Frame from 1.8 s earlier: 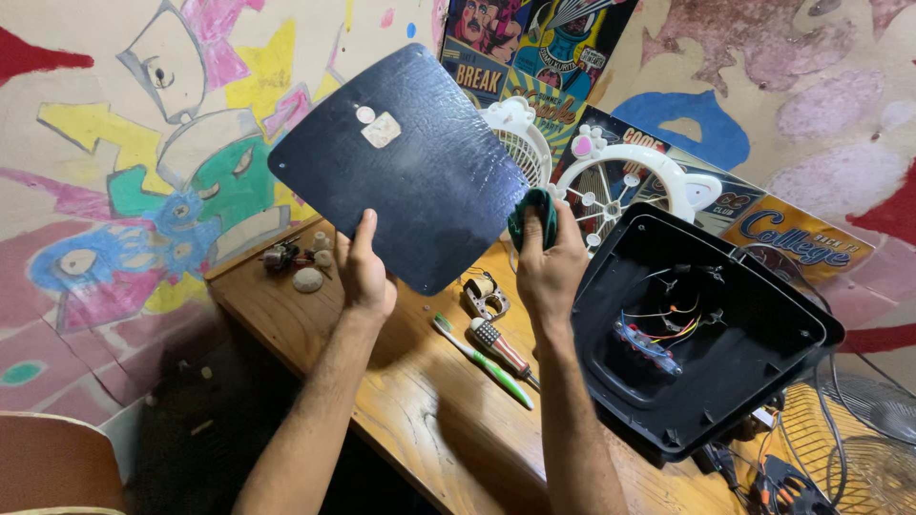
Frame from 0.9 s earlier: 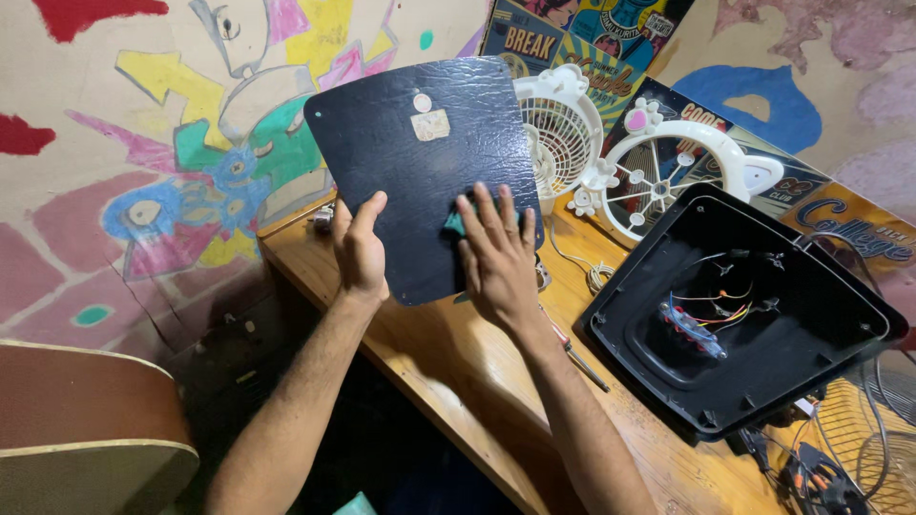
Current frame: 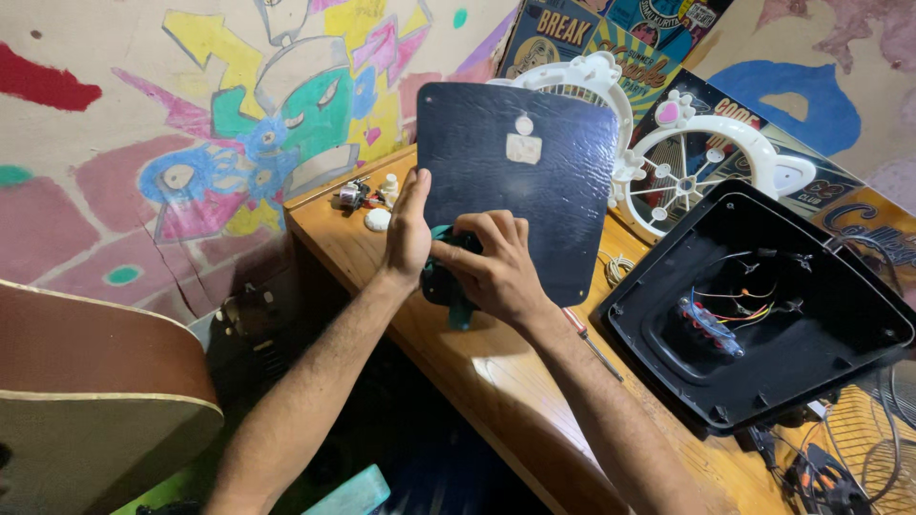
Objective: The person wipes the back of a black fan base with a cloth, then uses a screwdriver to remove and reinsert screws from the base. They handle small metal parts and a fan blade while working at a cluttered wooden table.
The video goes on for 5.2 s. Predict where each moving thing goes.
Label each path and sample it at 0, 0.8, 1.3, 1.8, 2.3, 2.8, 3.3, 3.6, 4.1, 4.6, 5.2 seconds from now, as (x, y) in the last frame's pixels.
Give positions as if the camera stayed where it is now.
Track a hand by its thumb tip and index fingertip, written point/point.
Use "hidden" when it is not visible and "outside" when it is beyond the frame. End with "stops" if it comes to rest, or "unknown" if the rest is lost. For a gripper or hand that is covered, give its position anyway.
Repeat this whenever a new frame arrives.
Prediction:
black base cover plate: (515, 193) (475, 241) (434, 208) (467, 205) (448, 197) (413, 146) (432, 149) (438, 152) (468, 179) (495, 211) (484, 207)
teal cloth: (452, 260) (415, 146) (482, 153) (437, 153) (519, 141) (500, 198) (430, 237) (475, 238) (530, 186) (457, 189) (484, 215)
left hand: (418, 174)/(425, 160) (401, 187)/(413, 170) (354, 182)/(374, 166) (382, 177)/(391, 156) (366, 168)/(383, 190) (328, 141)/(347, 127) (354, 150)/(360, 142) (359, 149)/(381, 154) (394, 161)/(394, 148) (385, 178)/(403, 168) (385, 165)/(418, 158)
right hand: (445, 264)/(431, 249) (414, 173)/(412, 131) (493, 154)/(501, 117) (422, 193)/(432, 146) (508, 159)/(524, 118) (488, 224)/(503, 184) (442, 289)/(411, 257) (484, 275)/(463, 262) (514, 214)/(529, 177) (435, 228)/(431, 190) (463, 251)/(470, 212)

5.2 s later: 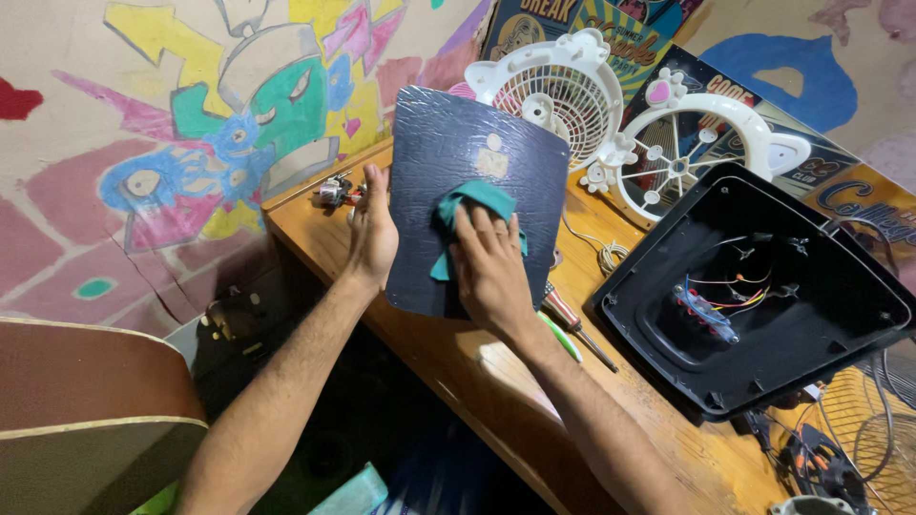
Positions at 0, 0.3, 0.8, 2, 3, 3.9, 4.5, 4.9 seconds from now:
black base cover plate: (475, 203) (494, 230) (458, 218) (449, 195) (422, 168) (374, 106) (324, 107) (353, 109)
teal cloth: (475, 212) (434, 194) (491, 136) (494, 176) (505, 181) (428, 200) (432, 242) (442, 242)
left hand: (367, 167)/(402, 155) (368, 179)/(418, 169) (378, 175)/(399, 156) (365, 176)/(385, 184) (332, 164)/(357, 157) (285, 115)/(278, 84) (247, 129)/(238, 96) (272, 133)/(278, 110)
right hand: (456, 250)/(460, 209) (418, 237)/(409, 200) (475, 161)/(482, 124) (505, 168)/(508, 149) (500, 200)/(512, 161) (456, 238)/(427, 212) (431, 228)/(423, 202) (472, 200)/(480, 183)

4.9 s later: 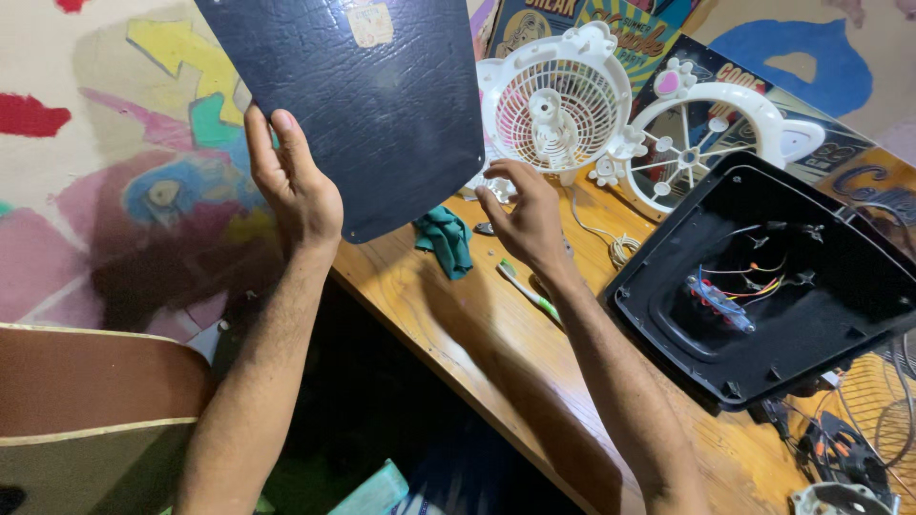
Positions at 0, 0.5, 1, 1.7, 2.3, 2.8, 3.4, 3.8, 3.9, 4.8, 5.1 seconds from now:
black base cover plate: (361, 97) (537, 152) (709, 238) (759, 296) (763, 289) (752, 293) (746, 291) (754, 297) (752, 294) (749, 292) (741, 292)
left hand: (281, 122)/(286, 99) (451, 147)/(459, 137) (635, 217)/(628, 188) (688, 258)/(687, 217) (694, 252)/(693, 208) (693, 250)/(695, 204) (691, 252)/(692, 203) (708, 261)/(738, 214) (747, 278)/(783, 232) (861, 309)/(899, 276) (861, 310)/(900, 276)
right hand: (479, 189)/(487, 171) (609, 213)/(702, 140) (741, 318)/(855, 275) (775, 374)/(887, 368) (770, 372)/(876, 369) (765, 367)/(865, 359) (765, 366)/(858, 353) (760, 367)/(881, 346) (760, 367)/(877, 346) (912, 335)/outside (906, 324)/(904, 308)

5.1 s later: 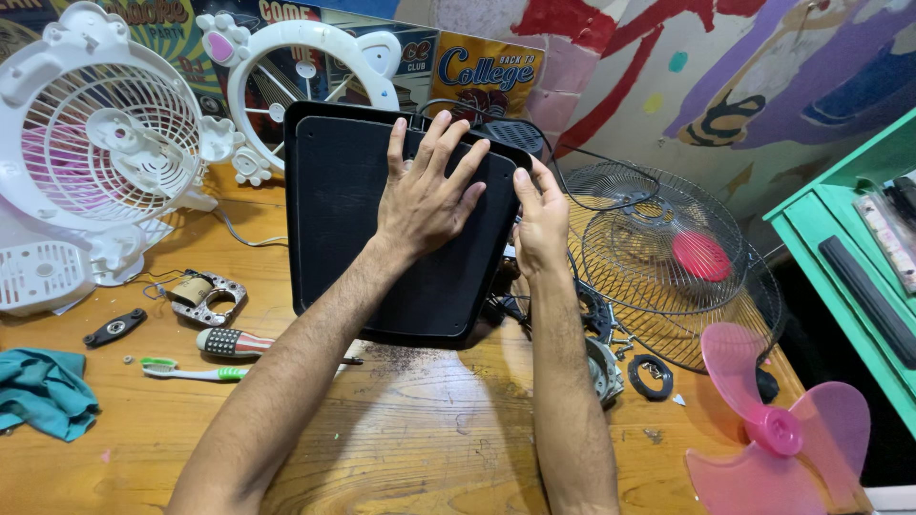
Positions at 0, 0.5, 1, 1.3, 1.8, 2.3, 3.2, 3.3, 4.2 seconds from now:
black base cover plate: (398, 226) (398, 226) (398, 228) (399, 231) (396, 231) (379, 233) (363, 225) stops
left hand: (482, 185)/(483, 140) (480, 188)/(489, 141) (481, 188)/(488, 142) (480, 188)/(487, 142) (453, 200)/(438, 155) (454, 202)/(431, 162) (313, 135)/(276, 119) (303, 138)/(263, 118) (305, 148)/(262, 124)
right hand: (521, 172)/(517, 156) (518, 170)/(516, 154) (501, 205)/(518, 155) (496, 216)/(522, 151) (478, 192)/(521, 130) (388, 130)/(392, 103) (372, 135)/(375, 112) (372, 134)/(375, 114) (369, 197)/(355, 172)

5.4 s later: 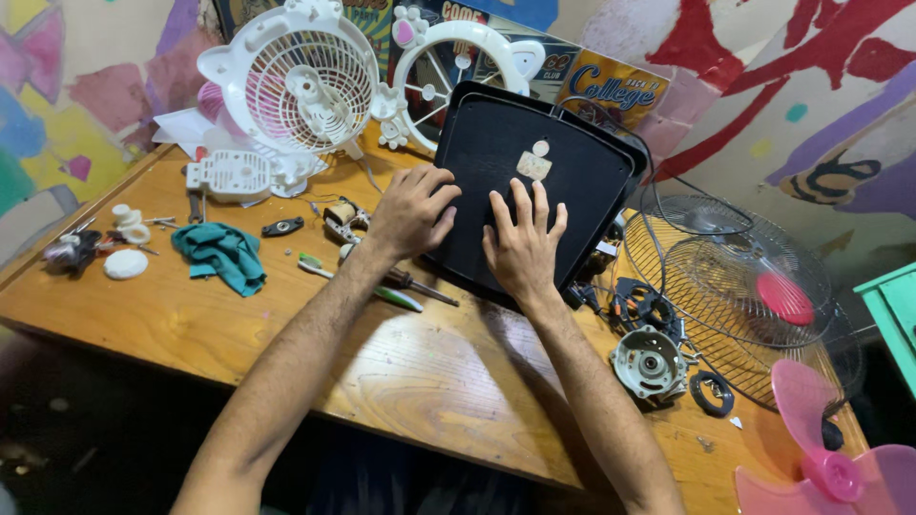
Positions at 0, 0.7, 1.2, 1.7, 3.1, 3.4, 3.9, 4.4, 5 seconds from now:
flag-patterned screwdriver: (398, 278) (391, 259) (399, 255) (469, 236) (829, 406) (852, 422) (836, 410) (825, 400) (791, 378)
small silver screw: hidden hidden hidden hidden (765, 329) (834, 336) (840, 328) (823, 319) (788, 297)
left hand: (452, 212)/(457, 193) (350, 262)/(346, 253) (338, 268)/(336, 260) (467, 333)/(442, 309) (770, 334)/(767, 326) (796, 353)/(809, 315) (729, 390)/(722, 380) (735, 392)/(724, 381) (753, 377)/(752, 359)
right hand: (487, 229)/(495, 194) (383, 268)/(383, 243) (384, 252)/(385, 235) (475, 210)/(465, 209) (848, 451)/(841, 425) (848, 452)/(857, 438) (825, 438)/(837, 423) (812, 427)/(822, 411) (778, 408)/(801, 388)

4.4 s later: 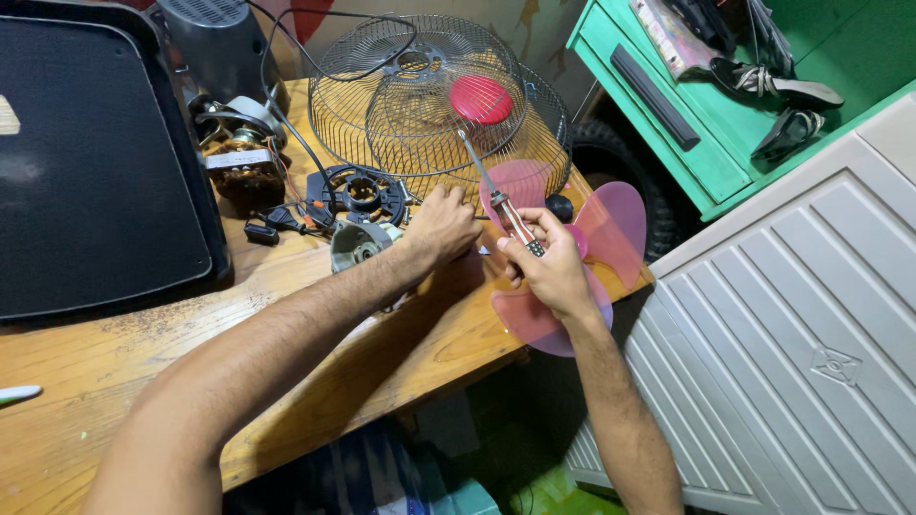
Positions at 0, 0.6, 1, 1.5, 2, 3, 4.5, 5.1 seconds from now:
flag-patterned screwdriver: (505, 207) (460, 210) (325, 249) (274, 291) (280, 283) (226, 237) (214, 244) (217, 244)
small silver screw: (461, 134) (408, 134) (241, 194) (193, 252) (197, 241) (133, 169) (122, 175) (127, 176)
left hand: (465, 235)/(454, 231) (429, 233)/(416, 217) (220, 247)/(219, 234) (187, 275)/(187, 267) (196, 263)/(191, 264) (171, 285)/(170, 271) (185, 283)/(184, 265) (186, 278)/(172, 267)
right hand: (500, 241)/(506, 219) (459, 249)/(470, 215) (344, 294)/(347, 245) (291, 322)/(299, 273) (295, 314)/(302, 267) (230, 277)/(236, 235) (219, 280)/(221, 238) (222, 280)/(224, 235)

